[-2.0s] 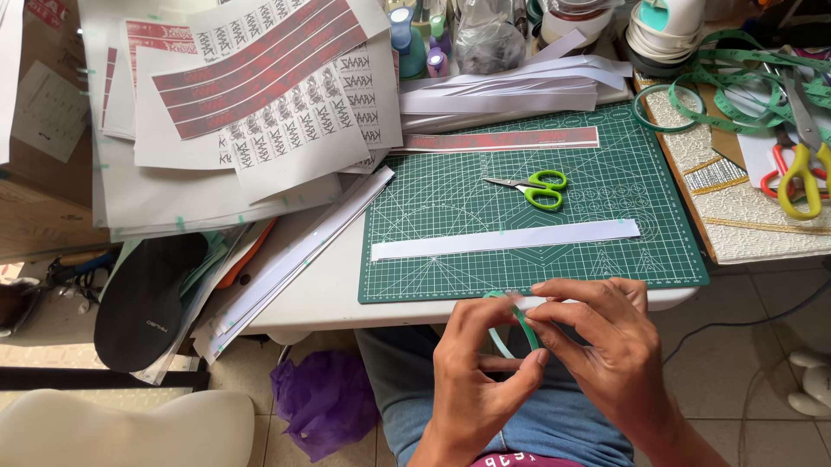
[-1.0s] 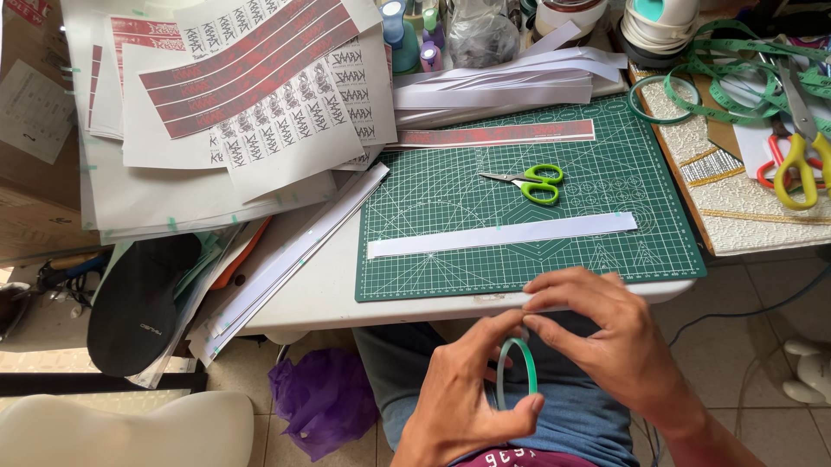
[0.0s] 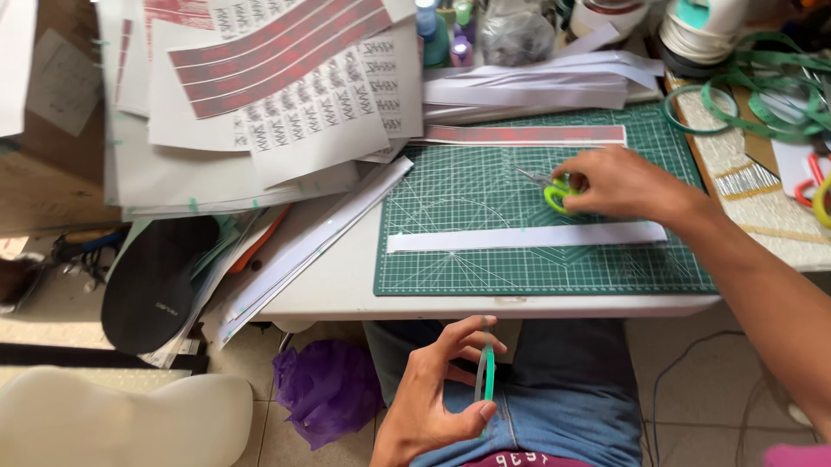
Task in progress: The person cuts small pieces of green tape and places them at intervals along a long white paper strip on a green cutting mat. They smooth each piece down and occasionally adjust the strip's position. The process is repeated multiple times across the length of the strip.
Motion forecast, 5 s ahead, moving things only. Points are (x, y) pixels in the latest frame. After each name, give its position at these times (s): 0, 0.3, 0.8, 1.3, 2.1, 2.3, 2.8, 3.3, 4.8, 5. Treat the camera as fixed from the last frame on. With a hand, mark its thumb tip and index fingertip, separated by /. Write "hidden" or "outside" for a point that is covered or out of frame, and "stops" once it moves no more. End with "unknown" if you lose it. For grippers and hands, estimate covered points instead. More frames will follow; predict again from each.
thin green tape roll: (486, 380) (477, 373) (483, 377) (491, 379) (486, 374) (479, 361) (487, 331) (491, 325) (432, 194) (432, 194)
small green-handled scissors: (553, 189) (568, 286) (570, 329) (566, 338) (574, 323) (584, 212) (567, 186) stops
left hand: (493, 410)/(488, 314) (477, 401)/(475, 306) (485, 409)/(484, 311) (495, 409)/(496, 314) (491, 406)/(485, 302) (490, 390)/(471, 289) (508, 355)/(475, 261) (518, 346)/(496, 258) (509, 211)/(516, 201) (510, 212)/(517, 201)
right hand: (562, 205)/(553, 177) (572, 309)/(534, 275) (594, 377)/(533, 325) (592, 386)/(528, 337) (582, 348)/(537, 323) (575, 222)/(580, 209) (550, 201)/(546, 191) (511, 275)/(516, 259) (566, 261)/(566, 264) (568, 264)/(568, 268)

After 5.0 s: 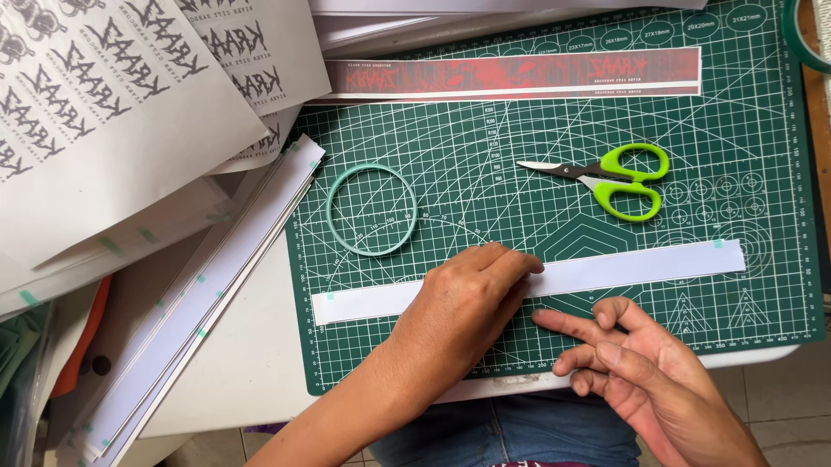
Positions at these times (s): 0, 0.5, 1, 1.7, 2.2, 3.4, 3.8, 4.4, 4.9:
left hand: (524, 289)/(535, 266) (531, 283)/(533, 264) (529, 286)/(535, 263) (525, 283)/(528, 264) (501, 285)/(518, 264) (494, 285)/(493, 264) (496, 285)/(495, 267) (495, 292)/(491, 268) (510, 296)/(506, 275)
right hand: (607, 337)/(598, 326) (606, 338)/(597, 326) (606, 339)/(598, 328) (562, 326)/(554, 301) (543, 307)/(536, 281) (542, 315)/(551, 294) (544, 317)/(551, 295) (538, 317)/(547, 296) (604, 342)/(596, 322)

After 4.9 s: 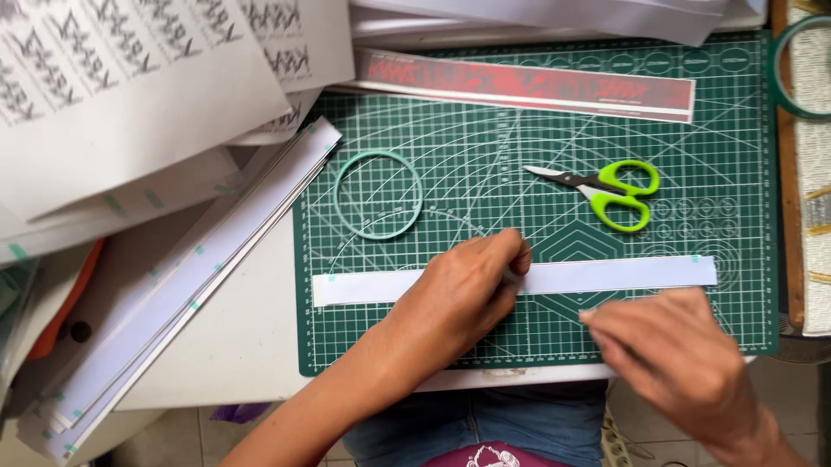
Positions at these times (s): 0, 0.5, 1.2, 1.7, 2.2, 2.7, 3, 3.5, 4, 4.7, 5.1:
thin green tape roll: (378, 195) (378, 195) (378, 195) (378, 195) (387, 184) (575, 457) outside outside outside outside outside
left hand: (515, 286)/(513, 266) (515, 330)/(508, 309) outside (487, 332)/(478, 301) (431, 233)/(426, 228) outside outside outside outside outside outside
right hand: (593, 338)/(588, 318) (621, 359)/(626, 337) (605, 354)/(611, 331) (608, 361)/(615, 340) (610, 366)/(617, 342) outside/(690, 435) outside outside outside outside outside

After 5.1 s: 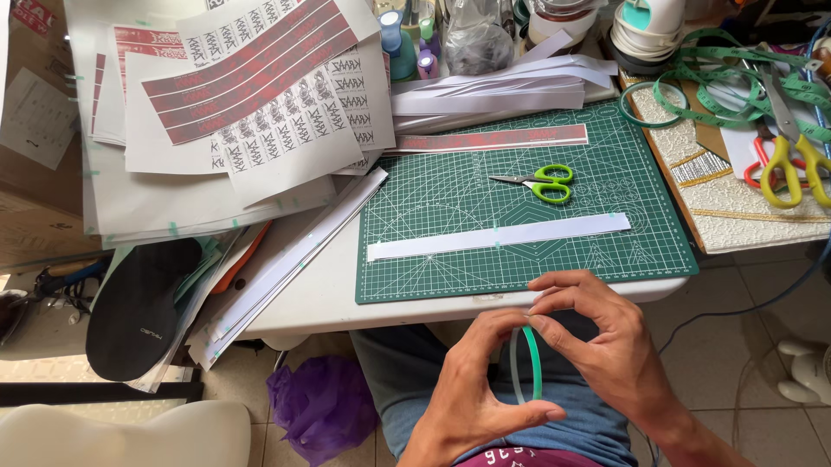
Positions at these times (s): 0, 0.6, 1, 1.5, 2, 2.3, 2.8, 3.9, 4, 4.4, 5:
thin green tape roll: (526, 367) (520, 390) (511, 422) (446, 390) (455, 388) (465, 390) (471, 394) (454, 346) (448, 317) (452, 263) (456, 201)
small green-handled scissors: (538, 183) (538, 183) (538, 183) (540, 181) (557, 342) (547, 342) (546, 347) (545, 181) stops
left hand: (563, 417)/(530, 323) (546, 427)/(527, 329) (534, 453)/(522, 370) (452, 423)/(441, 323) (463, 420)/(447, 316) (474, 429)/(460, 321) (481, 433)/(468, 327) (485, 369)/(439, 276) (484, 339)/(437, 249) (491, 211)/(474, 144) (581, 281)/(571, 209)
right hand: (535, 323)/(536, 313) (541, 339)/(535, 326) (544, 321)/(536, 332) (551, 193)/(539, 171) (571, 397)/(530, 351) (556, 399)/(514, 350) (554, 399)/(505, 355) (547, 190)/(545, 177) (541, 178)/(541, 176) (592, 173)/(593, 158) (596, 231)/(598, 206)

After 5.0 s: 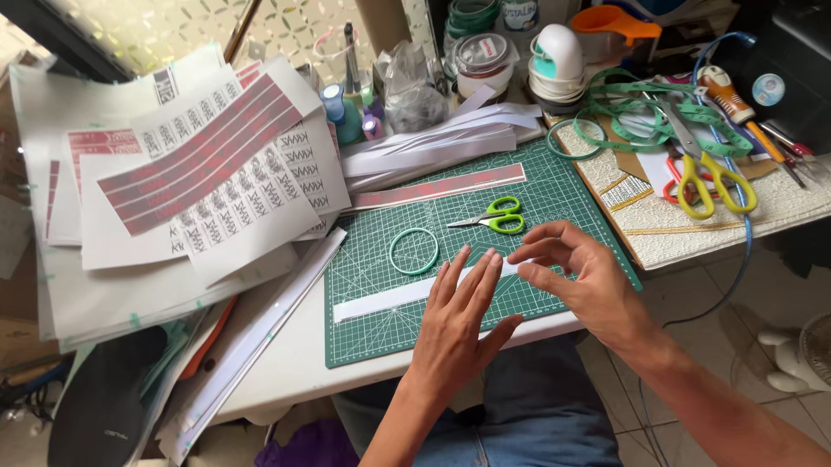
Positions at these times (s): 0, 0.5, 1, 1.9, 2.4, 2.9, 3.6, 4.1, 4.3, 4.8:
long white paper strip: (439, 285) (439, 285) (439, 285) (439, 285) (439, 285) (439, 285) (455, 280) stops
left hand: (522, 320)/(498, 255) (516, 306)/(511, 256) (535, 244)/(539, 237) (541, 234)/(541, 233) (551, 234)/(540, 237) (550, 234)/(541, 236) (543, 229)/(535, 232) (533, 239)/(536, 235) stops
right hand: (526, 272)/(525, 247) (558, 278)/(565, 259) (605, 278)/(604, 265) (608, 261)/(600, 258) (609, 266)/(602, 263) (605, 269)/(598, 256) (563, 249)/(562, 227) (561, 247)/(552, 220) (553, 249)/(544, 222) (557, 250)/(549, 231)

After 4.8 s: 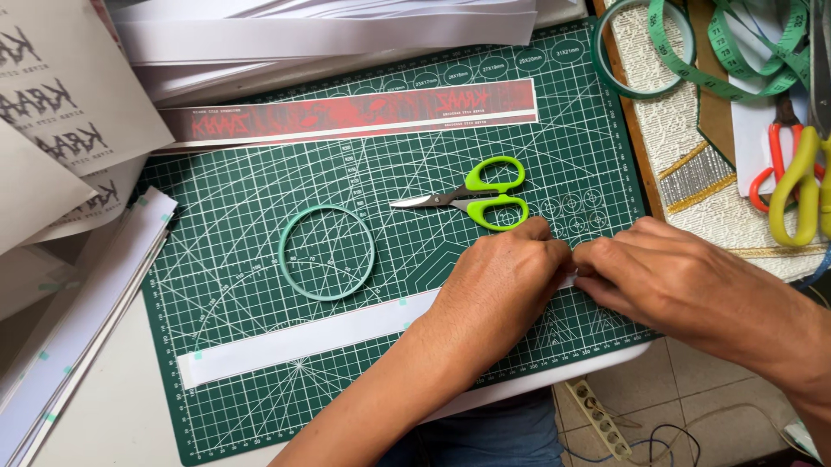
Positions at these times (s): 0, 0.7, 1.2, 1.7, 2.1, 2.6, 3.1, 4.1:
small green-handled scissors: (473, 197) (473, 197) (473, 197) (473, 197) (473, 197) (473, 197) (473, 197) (479, 259)
long white paper strip: (403, 313) (403, 312) (403, 312) (403, 312) (403, 312) (399, 313) (403, 310) (408, 351)
left hand: (561, 276)/(554, 269) (564, 274)/(553, 269) (566, 272)/(551, 268) (562, 278)/(557, 270) (569, 271)/(553, 269) (561, 282)/(565, 273) (573, 396)/(581, 366) (366, 308)/(352, 314)
right hand: (592, 301)/(587, 269) (586, 299)/(587, 263) (587, 300)/(586, 262) (583, 296)/(583, 259) (585, 299)/(591, 267) (624, 319)/(599, 283) (614, 309)/(599, 282) (493, 299)/(489, 266)

